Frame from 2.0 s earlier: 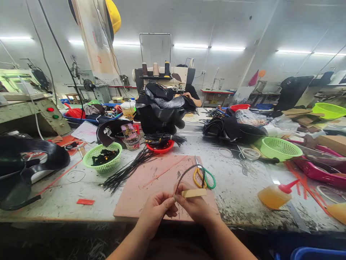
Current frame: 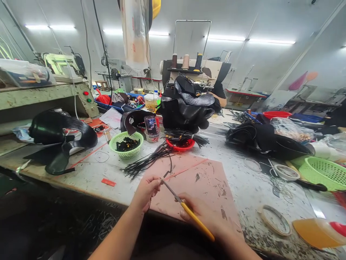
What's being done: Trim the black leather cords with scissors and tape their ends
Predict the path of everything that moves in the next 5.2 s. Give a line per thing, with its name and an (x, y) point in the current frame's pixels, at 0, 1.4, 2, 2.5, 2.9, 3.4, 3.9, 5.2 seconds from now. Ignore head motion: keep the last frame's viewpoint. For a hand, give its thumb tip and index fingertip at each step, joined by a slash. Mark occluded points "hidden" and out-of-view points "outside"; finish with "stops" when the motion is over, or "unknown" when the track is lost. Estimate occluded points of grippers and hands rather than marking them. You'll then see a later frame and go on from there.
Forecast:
yellow and green scissors: (187, 208) (173, 198) (189, 202) (222, 157) (211, 154) (213, 156) (214, 158) (233, 170)
roll of masking tape: (275, 220) (275, 220) (275, 220) (275, 220) (275, 220) (275, 220) (275, 220) (259, 196)
long black leather cord: (164, 177) (164, 207) (181, 211) (180, 174) (180, 170) (182, 171) (184, 172) (193, 174)
left hand: (162, 181)/(162, 183) (166, 207)/(164, 206) (180, 212)/(181, 210) (153, 187)/(152, 188) (160, 179)/(158, 182) (158, 181)/(159, 184) (159, 183)/(161, 186) (187, 185)/(184, 184)
right hand: (180, 213)/(175, 202) (168, 204)/(166, 189) (182, 209)/(179, 194) (219, 161)/(218, 152) (211, 157)/(208, 149) (211, 158)/(210, 151) (212, 159)/(211, 152) (249, 197)/(250, 198)

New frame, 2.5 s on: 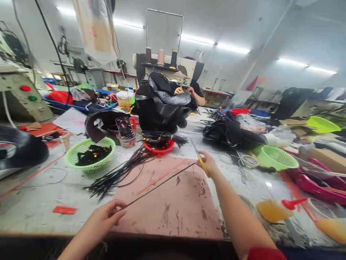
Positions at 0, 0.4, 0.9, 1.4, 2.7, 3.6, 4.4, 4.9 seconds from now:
yellow and green scissors: (201, 159) (191, 156) (193, 157) (194, 160) (209, 172) stops
roll of masking tape: (246, 207) (246, 207) (246, 207) (246, 207) (234, 194) (208, 213) (208, 226) (213, 221)
long black leather cord: (159, 185) (160, 178) (163, 179) (165, 180) (173, 185) (186, 196) (186, 194) (185, 199)
left hand: (127, 210)/(126, 210) (137, 195)/(134, 199) (135, 198)/(135, 201) (136, 199)/(139, 202) (166, 200)/(164, 199) (193, 216)/(192, 210) (187, 215)/(186, 211) (183, 215)/(180, 210)
right hand: (198, 163)/(197, 153) (191, 158)/(188, 151) (191, 160)/(190, 152) (192, 161)/(191, 153) (226, 197)/(227, 198) (190, 207)/(188, 200) (188, 216)/(185, 206) (189, 209)/(185, 210)

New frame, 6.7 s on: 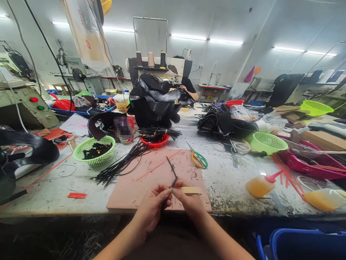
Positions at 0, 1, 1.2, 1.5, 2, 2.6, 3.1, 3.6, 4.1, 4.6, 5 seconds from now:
yellow and green scissors: (197, 158) (197, 158) (197, 158) (197, 158) (197, 158) (194, 156) (172, 197) (160, 198) (139, 194) (123, 188) (136, 187)
roll of masking tape: (190, 191) (192, 193) (191, 192) (190, 196) (207, 175) (220, 179) stops
long black leather cord: (175, 181) (180, 185) (181, 188) (179, 190) (171, 178) (159, 162) (148, 169) (143, 175) (114, 177) (95, 197) (132, 192)
left hand: (171, 189)/(167, 194) (174, 197)/(175, 202) (173, 197)/(173, 203) (173, 197)/(173, 206) (161, 187)/(159, 194) (153, 182)/(153, 185) (145, 178)/(145, 181) (140, 181)/(141, 184) (114, 179)/(115, 181) (101, 189)/(102, 190) (134, 190)/(135, 196)
right hand: (172, 189)/(174, 193) (173, 195)/(170, 198) (173, 196)/(171, 198) (171, 197)/(172, 199) (198, 180)/(188, 175) (197, 161)/(199, 152) (169, 210)/(164, 195) (156, 207)/(152, 200) (132, 202)/(131, 196) (117, 198)/(116, 191) (134, 192)/(127, 182)

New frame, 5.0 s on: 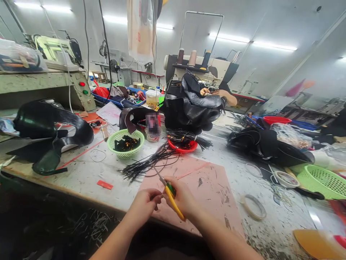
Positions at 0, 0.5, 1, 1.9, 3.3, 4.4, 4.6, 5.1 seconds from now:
yellow and green scissors: (170, 194) (230, 162) (217, 156) (216, 159) (241, 179) stops
roll of masking tape: (254, 207) hidden hidden hidden hidden (227, 215) (231, 214) (222, 213)
long black leather cord: (162, 196) (183, 177) (182, 173) (186, 175) (208, 183) (208, 194) stops
left hand: (164, 196)/(164, 202) (153, 191)/(153, 192) (159, 183)/(158, 187) (159, 186)/(160, 190) (201, 193)/(196, 193) (207, 207)/(203, 208) (205, 204)/(200, 206) (206, 204)/(204, 208)
right hand: (164, 197)/(158, 183) (222, 163)/(221, 154) (214, 160)/(212, 151) (216, 163)/(214, 155) (245, 190)/(251, 195) (212, 202)/(207, 202) (213, 204)/(213, 205) (209, 206)/(210, 209)

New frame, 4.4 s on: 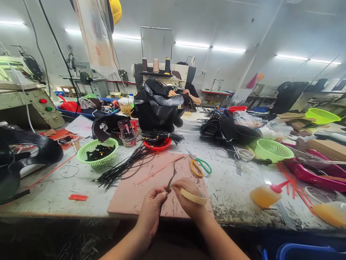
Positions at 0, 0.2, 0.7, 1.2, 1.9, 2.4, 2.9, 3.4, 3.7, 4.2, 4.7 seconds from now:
yellow and green scissors: (198, 165) (198, 165) (198, 165) (198, 165) (198, 165) (198, 165) (198, 165) (198, 165) (198, 165) (198, 165) (191, 170)
roll of masking tape: (193, 196) (195, 195) (188, 196) (189, 197) (188, 197) (189, 197) (189, 197) (189, 198) (202, 188) (225, 184) (228, 192)
long black leather cord: (170, 181) (169, 182) (170, 180) (169, 183) (174, 187) (172, 186) (177, 184) (180, 190) (180, 194) (169, 175) (142, 176)
left hand: (168, 192)/(166, 194) (166, 191)/(164, 193) (167, 190)/(167, 194) (169, 199)/(170, 195) (168, 193)/(165, 204) (170, 196)/(166, 203) (171, 196)/(169, 200) (174, 198)/(171, 204) (172, 201)/(168, 207) (155, 188)/(155, 193) (140, 184)/(141, 189)
right hand: (174, 187)/(171, 189) (174, 189)/(176, 190) (169, 191)/(173, 194) (169, 193)/(170, 189) (168, 195)/(169, 195) (169, 197)/(171, 198) (170, 195)/(170, 194) (171, 194)/(173, 197) (185, 190)/(179, 193) (214, 167)/(220, 172) (190, 175)/(189, 161)

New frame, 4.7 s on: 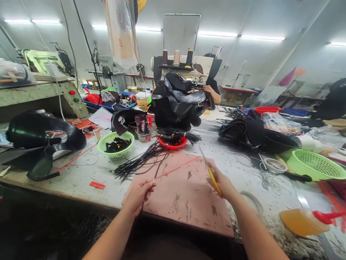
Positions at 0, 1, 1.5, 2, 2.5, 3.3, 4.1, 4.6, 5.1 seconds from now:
yellow and green scissors: (211, 175) (135, 197) (140, 180) (192, 161) (203, 151) (206, 155) (213, 161) stops
roll of masking tape: (251, 203) (251, 203) (251, 203) (251, 203) hidden hidden hidden (243, 197) (214, 188)
long black leather cord: (157, 173) (114, 181) (131, 187) (164, 179) (171, 169) (177, 170) (174, 166) (185, 171) (188, 180)
left hand: (155, 182)/(155, 186) (118, 179)/(118, 181) (130, 190)/(128, 189) (143, 195)/(143, 196) (147, 180)/(146, 184) (148, 183)/(149, 186) (162, 177)/(159, 180) (179, 183)/(176, 187) (184, 193)/(180, 196)
right hand: (207, 179)/(206, 164) (135, 201)/(133, 198) (140, 190)/(139, 174) (192, 162)/(189, 153) (202, 154)/(200, 145) (204, 156)/(203, 149) (212, 160)/(213, 157) (238, 181)/(243, 194) (214, 187)/(213, 185)

